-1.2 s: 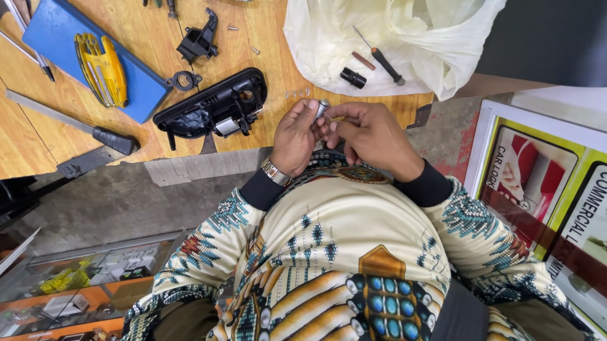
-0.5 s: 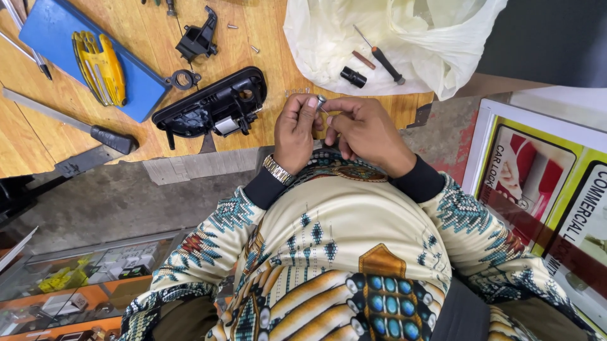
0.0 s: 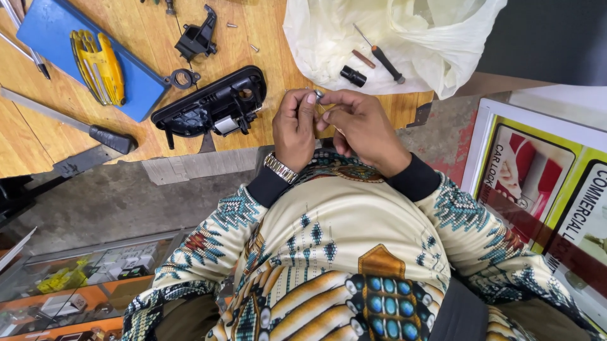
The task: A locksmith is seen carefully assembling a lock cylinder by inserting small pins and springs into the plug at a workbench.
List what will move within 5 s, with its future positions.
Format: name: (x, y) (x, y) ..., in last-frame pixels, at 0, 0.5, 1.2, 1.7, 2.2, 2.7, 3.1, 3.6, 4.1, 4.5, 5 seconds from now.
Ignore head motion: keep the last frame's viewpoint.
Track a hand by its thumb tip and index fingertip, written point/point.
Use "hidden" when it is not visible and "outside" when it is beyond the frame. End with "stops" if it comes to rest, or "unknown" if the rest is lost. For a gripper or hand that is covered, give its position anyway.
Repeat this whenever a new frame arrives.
silver lock cylinder plug: (317, 99) (315, 98) (311, 104) (301, 105) (295, 108) (301, 111) (298, 113) (296, 114) (297, 112) (307, 113) (312, 112)
small brass key: hidden (336, 126) (357, 117) (369, 112) (370, 109) stops
left hand: (306, 95)/(315, 96) (305, 94)/(313, 96) (306, 92)/(322, 101) (294, 94)/(313, 100) (288, 97)/(305, 103) (294, 102)/(311, 107) (292, 102)/(309, 108) (289, 104)/(307, 108) (291, 102)/(308, 106) (300, 103)/(318, 107) (305, 102)/(317, 111)
right hand: (327, 113)/(318, 101) (327, 112)/(317, 96) (333, 117)/(321, 102) (371, 119)/(368, 107) (366, 101)/(362, 92) (329, 95)/(328, 94) (332, 98)/(332, 93) (322, 94)/(323, 89) (326, 106)/(329, 105) (317, 116)/(325, 113) (319, 116)/(321, 110)

